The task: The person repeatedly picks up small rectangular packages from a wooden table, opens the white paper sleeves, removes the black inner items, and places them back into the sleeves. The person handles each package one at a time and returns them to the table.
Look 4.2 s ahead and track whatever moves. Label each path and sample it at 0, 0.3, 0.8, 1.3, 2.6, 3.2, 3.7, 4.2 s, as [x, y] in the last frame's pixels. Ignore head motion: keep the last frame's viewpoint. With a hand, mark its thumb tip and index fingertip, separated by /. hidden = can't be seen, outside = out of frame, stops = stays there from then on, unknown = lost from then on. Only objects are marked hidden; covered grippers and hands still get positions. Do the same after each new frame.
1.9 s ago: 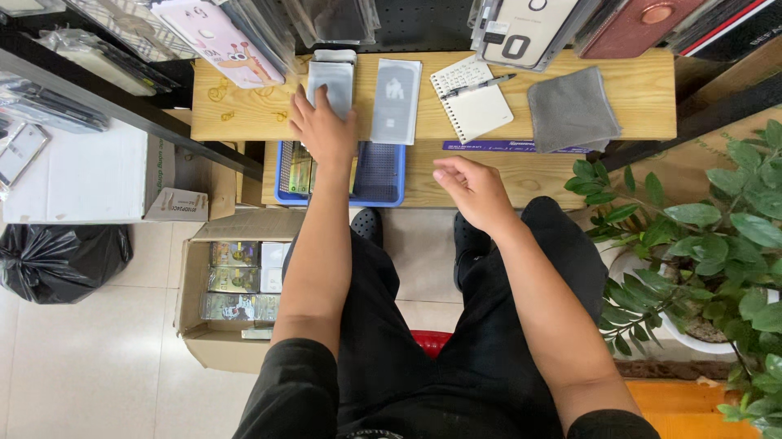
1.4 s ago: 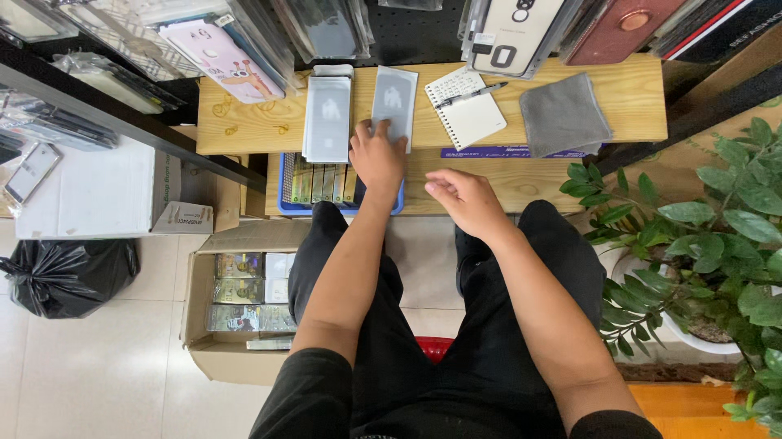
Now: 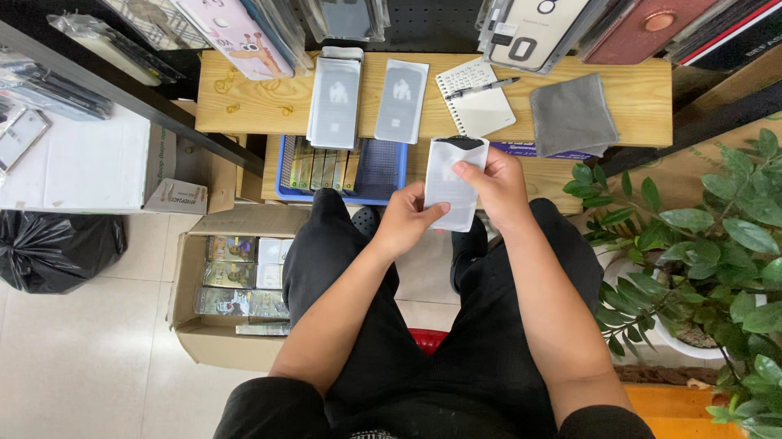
white paper sleeve: [452, 185] [451, 191] [462, 210] [467, 232] [425, 243] [413, 232] stops
black screen protector: [457, 165] [456, 167] [469, 188] [491, 179] [449, 218] [435, 210] [431, 205] [432, 199]
left hand: [453, 204]/[447, 201] [459, 203]/[451, 193] [462, 215]/[458, 217] [467, 237]/[466, 230] [430, 182]/[476, 201] [409, 173]/[465, 188] [404, 173]/[461, 187] [404, 167]/[459, 181]
right hand: [456, 164]/[459, 158] [457, 169]/[459, 161] [486, 155]/[486, 154] [534, 141]/[486, 124] [476, 166]/[444, 161] [498, 148]/[496, 139] [500, 146]/[499, 171] [459, 183]/[458, 141]

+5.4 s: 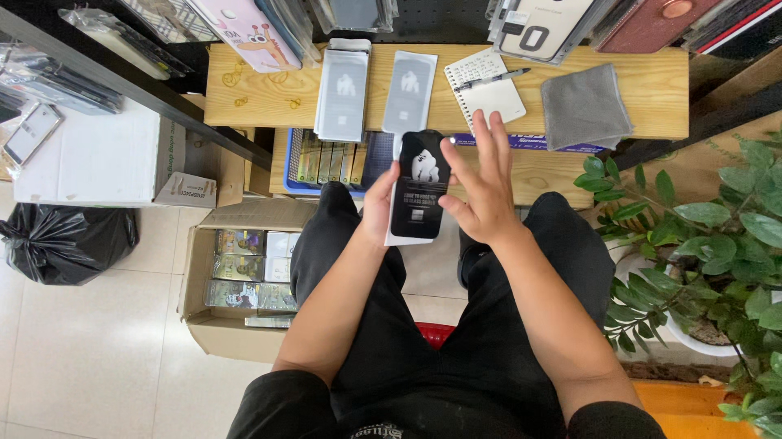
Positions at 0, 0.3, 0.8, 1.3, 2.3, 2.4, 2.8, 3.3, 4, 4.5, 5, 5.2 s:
white paper sleeve: [401, 219] [404, 221] [378, 202] [383, 214] [395, 220] [399, 226] [411, 227] [418, 232] [410, 232] [412, 226] [393, 206] [387, 203]
black screen protector: [420, 184] [422, 183] [385, 159] [380, 161] [412, 179] [418, 176] [438, 192] [440, 193] [426, 184] [414, 173] [388, 154] [382, 152]
left hand: [394, 161]/[433, 160] [400, 154]/[437, 161] [351, 142]/[397, 125] [348, 141]/[393, 127] [384, 145]/[435, 149] [385, 147]/[438, 148] [416, 174]/[449, 180] [428, 180]/[448, 162] [398, 152]/[450, 168] [392, 151]/[432, 158] [359, 140]/[403, 129] [356, 139]/[387, 118]
right hand: [442, 205]/[436, 148] [424, 212]/[418, 158] [387, 264]/[367, 220] [415, 226]/[403, 176] [408, 245]/[388, 198] [408, 239]/[390, 194] [447, 204]/[433, 152] [432, 203]/[431, 147] [447, 193]/[458, 129] [435, 200]/[436, 145] [421, 232]/[410, 177] [419, 245]/[407, 193]

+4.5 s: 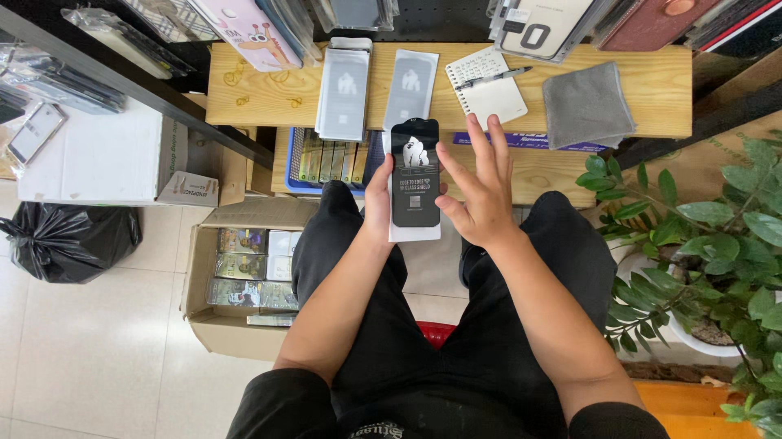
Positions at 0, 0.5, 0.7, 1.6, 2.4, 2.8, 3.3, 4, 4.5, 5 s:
white paper sleeve: [413, 226] [394, 205] [388, 202] [387, 195] [394, 196] [405, 200] [426, 186] [442, 193] [447, 193] [410, 173]
black screen protector: [415, 172] [389, 153] [383, 151] [401, 158] [396, 155] [417, 167] [441, 184] [453, 193] [458, 187] [498, 182]
left hand: [393, 150]/[433, 157] [360, 139]/[404, 128] [357, 138]/[388, 117] [374, 145]/[415, 131] [368, 141]/[404, 130] [399, 149]/[396, 126] [445, 190]/[438, 134] [462, 210]/[455, 150] [466, 213]/[460, 156] [418, 172]/[411, 133]
right hand: [435, 200]/[437, 144] [422, 232]/[411, 177] [420, 244]/[408, 192] [404, 247]/[388, 205] [415, 239]/[401, 197] [431, 241]/[408, 198] [464, 218]/[436, 173] [510, 162]/[457, 136] [467, 174]/[454, 135] [554, 146]/[496, 116]

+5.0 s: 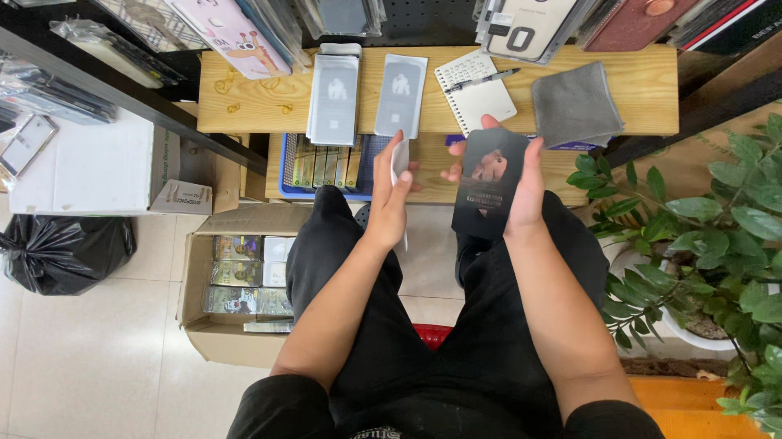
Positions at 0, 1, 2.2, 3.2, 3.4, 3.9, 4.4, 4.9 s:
white paper sleeve: [401, 177] [407, 178] [409, 178] [434, 197] [432, 192] [427, 237] stops
black screen protector: [489, 183] [484, 182] [487, 184] [451, 177] [453, 180] stops
left hand: [409, 176]/[401, 137] [406, 171]/[409, 140] [407, 171]/[411, 141] [437, 183]/[442, 152] [442, 187]/[453, 162] [420, 173]/[457, 177] [421, 180]/[458, 168] [424, 185]/[457, 182]
right hand: [542, 147]/[484, 118] [532, 143]/[473, 122] [534, 146]/[479, 123] [473, 143]/[471, 123] [460, 148]/[470, 129] [499, 174]/[485, 122] [493, 162]/[482, 135] [489, 159]/[480, 130]

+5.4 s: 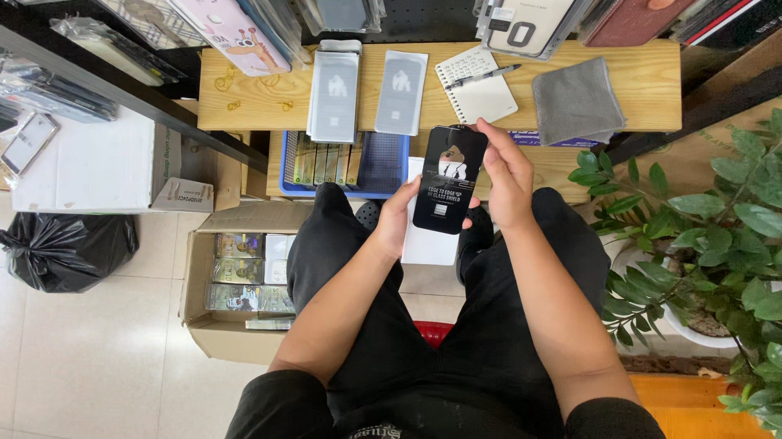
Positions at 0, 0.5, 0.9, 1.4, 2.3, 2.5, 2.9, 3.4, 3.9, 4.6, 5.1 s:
white paper sleeve: [430, 234] [430, 234] [430, 234] [435, 226] [451, 244] [461, 240] [437, 212] [435, 172] [336, 88] [334, 86] [333, 95]
black screen protector: [448, 178] [448, 177] [447, 176] [485, 178] [499, 175] [482, 178] hidden hidden hidden hidden hidden
left hand: [426, 177]/[456, 178] [427, 174]/[451, 168] [425, 174]/[449, 171] [442, 186]/[454, 188] [473, 222]/[470, 220] [472, 215]/[473, 210] [441, 181]/[442, 178] [421, 173]/[404, 147] [352, 109]/[325, 78] [364, 101]/[325, 68] [406, 120]/[386, 97]
right hand: [486, 152]/[481, 123] [488, 147]/[481, 119] [484, 144]/[479, 116] [551, 123]/[495, 107] [561, 116]/[507, 111] [533, 121]/[486, 124] [459, 158]/[438, 170] [454, 152]/[461, 125] [443, 164]/[438, 151] [436, 173]/[433, 161] [436, 175]/[433, 161]

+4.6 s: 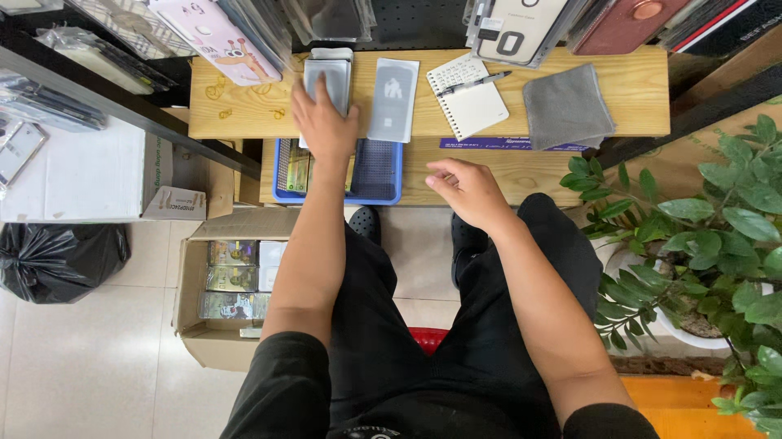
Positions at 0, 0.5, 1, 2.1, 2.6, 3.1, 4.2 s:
white paper sleeve: [392, 100] [394, 93] [447, 151] [451, 196] [465, 213] [473, 226] [453, 250]
black screen protector: hidden hidden hidden [458, 170] [478, 168] [490, 167] [486, 181]
left hand: [357, 109]/[317, 77] [399, 127]/[378, 104] [434, 175]/[430, 162] [450, 205]/[448, 203] [456, 224]/[455, 216] [470, 263]/[469, 221] [443, 202]/[504, 229]
right hand: [429, 180]/[426, 168] [429, 182]/[426, 168] [464, 137]/[468, 122] [473, 147]/[474, 138] [493, 144]/[492, 144] [541, 145]/[490, 120] [553, 131]/[502, 118]

